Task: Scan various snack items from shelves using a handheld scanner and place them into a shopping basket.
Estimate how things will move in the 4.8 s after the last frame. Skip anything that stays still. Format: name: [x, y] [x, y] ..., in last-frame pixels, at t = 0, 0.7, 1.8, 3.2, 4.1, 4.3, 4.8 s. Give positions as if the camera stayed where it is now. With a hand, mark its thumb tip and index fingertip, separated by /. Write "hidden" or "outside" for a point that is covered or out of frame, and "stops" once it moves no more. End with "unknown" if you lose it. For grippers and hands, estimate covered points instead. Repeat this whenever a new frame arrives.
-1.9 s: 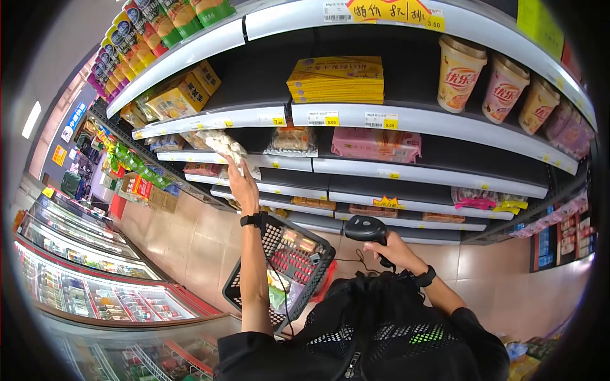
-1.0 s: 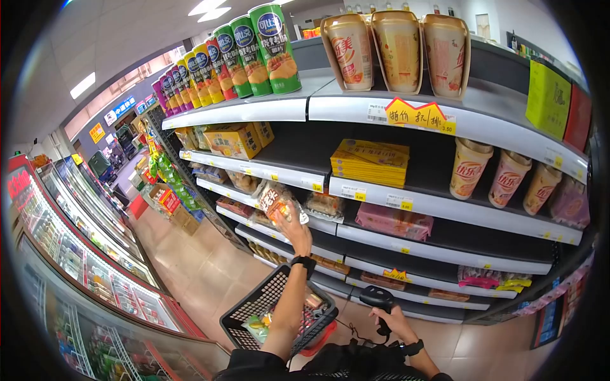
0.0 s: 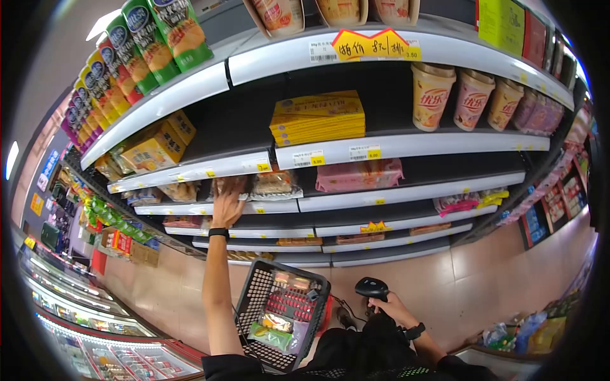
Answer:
black handheld barcode scanner: [372, 289] [367, 299] [380, 315] [370, 320] [386, 312] stops
left hand: [243, 197]/[243, 178] [264, 349]/[244, 340] [276, 363]/[261, 367] [299, 341]/[292, 337] [304, 344]/[300, 341] [304, 344]/[300, 342] [306, 340]/[301, 341]
right hand: [371, 301]/[369, 301] [366, 312]/[369, 299] [377, 325]/[384, 318] [372, 330]/[377, 321] [387, 323]/[392, 317] stops

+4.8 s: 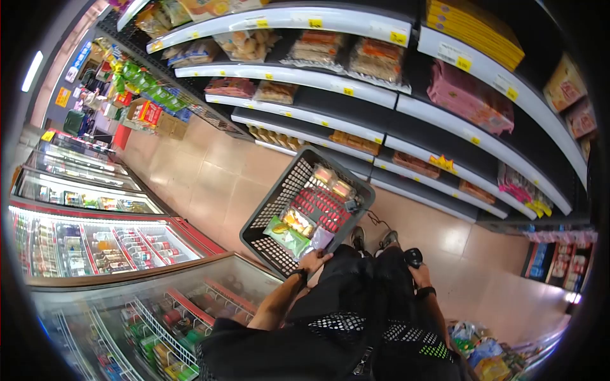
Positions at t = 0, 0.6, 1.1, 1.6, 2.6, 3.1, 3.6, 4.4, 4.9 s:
black handheld barcode scanner: [414, 257] [413, 253] [428, 255] [443, 245] [443, 236] [438, 237] [434, 239] [430, 234] [415, 218]
dark gray shopping basket: [307, 211] [307, 212] [308, 211] [311, 214] [287, 213] [287, 211] [279, 209] [266, 203] [242, 193]
left hand: [331, 255]/[322, 253] [334, 251]/[324, 247] [352, 231]/[342, 230] [351, 229]/[340, 228] [309, 237]/[297, 243] [310, 238]/[295, 241] [302, 231]/[288, 235] [285, 218]/[272, 224] [257, 205]/[246, 210]
right hand: [408, 268]/[412, 265] [408, 264]/[413, 261] [422, 262]/[424, 264] [439, 252]/[441, 255] [439, 246]/[442, 248] [435, 246]/[438, 246] [432, 249]/[435, 245] [427, 243]/[432, 239] [413, 230]/[417, 224]

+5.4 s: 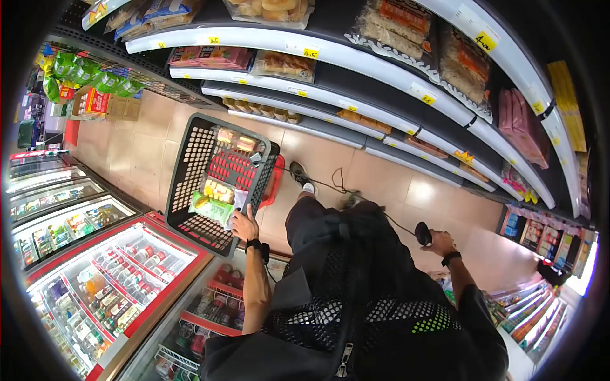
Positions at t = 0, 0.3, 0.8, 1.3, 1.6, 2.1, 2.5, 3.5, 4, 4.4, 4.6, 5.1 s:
black handheld barcode scanner: [423, 234] [466, 251] [473, 236] [451, 247] [453, 266] [463, 283] [496, 250] [480, 372] [354, 228] [330, 190] [357, 194] [433, 222]
dark gray shopping basket: [222, 183] [222, 184] [221, 185] [220, 183] [216, 181] [204, 181] [201, 176] stops
red plastic stool: [270, 181] [270, 181] [270, 181] [270, 181] [268, 183] [261, 180] [256, 171] stops
left hand: [249, 206]/[236, 212] [249, 206]/[236, 212] [248, 204]/[235, 206] [245, 202]/[234, 200] [239, 201]/[228, 199] [225, 194]/[210, 195] [325, 191]/[330, 174] [327, 237]/[334, 241] [319, 226]/[328, 230] [296, 193]/[299, 188] [292, 192]/[295, 190] [312, 186]/[309, 185]
right hand: [423, 250]/[430, 237] [469, 262]/[472, 252] [467, 245]/[471, 244] [446, 260]/[450, 254] [448, 276]/[450, 273] [461, 292]/[468, 286] [487, 258]/[492, 258] [458, 357]/[474, 349] [342, 242]/[351, 230] [319, 204]/[319, 201] [344, 208]/[344, 205] [422, 229]/[422, 228]

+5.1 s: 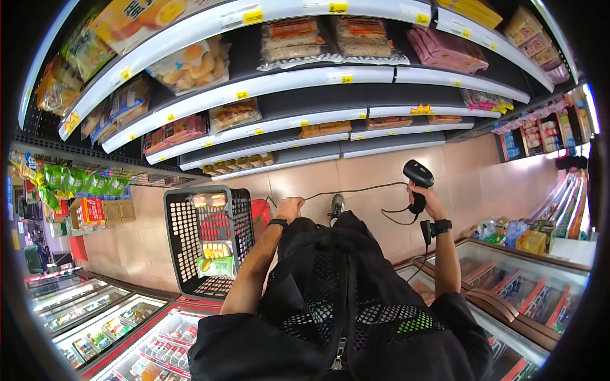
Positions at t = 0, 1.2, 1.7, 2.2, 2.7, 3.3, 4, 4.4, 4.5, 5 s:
black handheld barcode scanner: [417, 175] [341, 162] [325, 187] [276, 177] [270, 202] [264, 204] [247, 202] [252, 187] [253, 188] [242, 184]
pink snack pack: [162, 139] [162, 139] [159, 140] [243, 182] [224, 207] [211, 222] [191, 201] stops
pink snack pack: [190, 129] [190, 129] [190, 129] [190, 129] [190, 129] [190, 129] [190, 129] [190, 128] [192, 128] [201, 187]
left hand: [304, 203]/[302, 204] [192, 142]/[183, 128] [186, 139]/[182, 131] [221, 167]/[249, 164] [202, 198]/[225, 195] [220, 227]/[207, 224] [186, 175]/[182, 170] [183, 141]/[182, 125] [183, 140]/[182, 125] [185, 184]/[203, 181]
right hand: [412, 187]/[412, 186] [342, 176]/[343, 176] [325, 202]/[327, 193] [287, 191]/[278, 174] [283, 212]/[274, 201] [265, 219]/[264, 208] [249, 212]/[249, 203] [253, 199]/[252, 188] [254, 200]/[254, 189] [242, 200]/[237, 186]

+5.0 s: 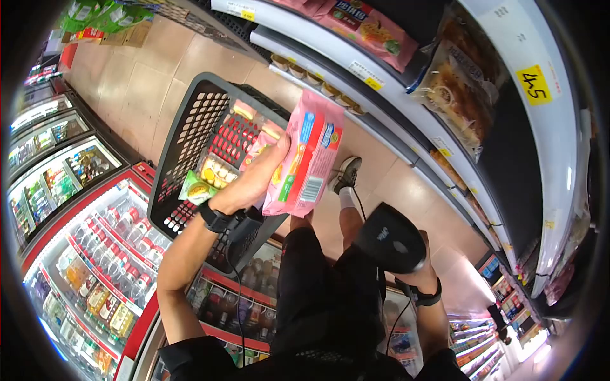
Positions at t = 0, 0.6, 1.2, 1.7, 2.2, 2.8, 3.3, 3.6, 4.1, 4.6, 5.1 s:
black handheld barcode scanner: [392, 240] [326, 232] [335, 234] [357, 232] [369, 230] [392, 236] [334, 230] [338, 220] [348, 218] [345, 218] [352, 222]
pink snack pack: [304, 155] [243, 166] [258, 152] [257, 157] [257, 157] [257, 157] [257, 157] [257, 157] hidden hidden hidden
pink snack pack: [370, 30] [370, 30] [370, 30] [370, 30] [385, 45] [322, 113] [281, 169] [238, 154] [259, 152] [261, 149] [250, 154]
pink snack pack: [303, 5] [303, 5] [303, 5] [303, 5] [303, 5] [303, 5] [303, 5] [303, 5] [303, 5] [303, 5] outside
left hand: [281, 137]/[312, 139] [245, 175]/[235, 153] [261, 159]/[243, 143] [373, 55]/[388, 18] [359, 47]/[365, 20] [317, 114]/[323, 115] [267, 161]/[281, 165] [242, 166]/[224, 153] [264, 165]/[247, 143] [266, 159]/[246, 136] outside
right hand: [373, 264]/[381, 232] [334, 251]/[330, 226] [343, 252]/[342, 230] [360, 252]/[362, 226] [367, 250]/[376, 222] [378, 258]/[386, 230] [344, 249]/[336, 217] [342, 243]/[341, 213] [351, 237]/[351, 200] [347, 236]/[352, 210] [351, 242]/[353, 213]

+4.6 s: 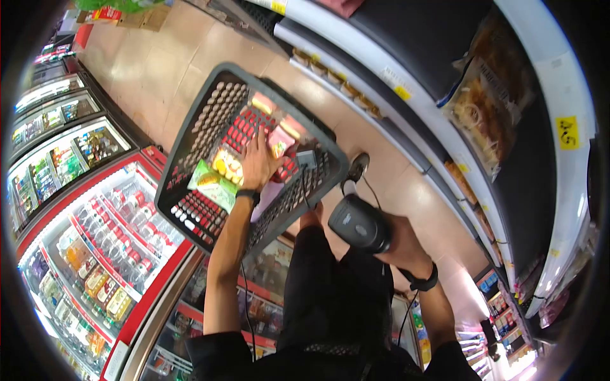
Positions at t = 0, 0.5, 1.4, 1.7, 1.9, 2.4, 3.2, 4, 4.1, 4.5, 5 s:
black handheld barcode scanner: [360, 225] [368, 230] [344, 240] [321, 235] [322, 228] [330, 221] [375, 235] [367, 256] [343, 257] [314, 255] [327, 236]
pink snack pack: [341, 6] outside [286, 186] [269, 181] [235, 161] [274, 148] [260, 151] stops
pink snack pack: hidden hidden [326, 1] [326, 1] [326, 1] [326, 1] outside [299, 196] [294, 202] [266, 210] [263, 155]
left hand: [282, 155]/[263, 131] outside [266, 188]/[293, 161] [241, 177]/[269, 156] [237, 160]/[240, 142] [277, 165]/[261, 140] outside [287, 192]/[317, 175] [283, 199]/[310, 182] [253, 207]/[279, 184] [267, 170]/[256, 139]
right hand: [360, 243]/[369, 217] [365, 250]/[370, 222] [349, 270]/[348, 227] [333, 254]/[327, 222] [332, 246]/[327, 213] [337, 242]/[332, 214] [360, 255]/[369, 233] [357, 280]/[359, 241] [345, 278]/[343, 242] [332, 268]/[324, 242] [338, 252]/[335, 227]

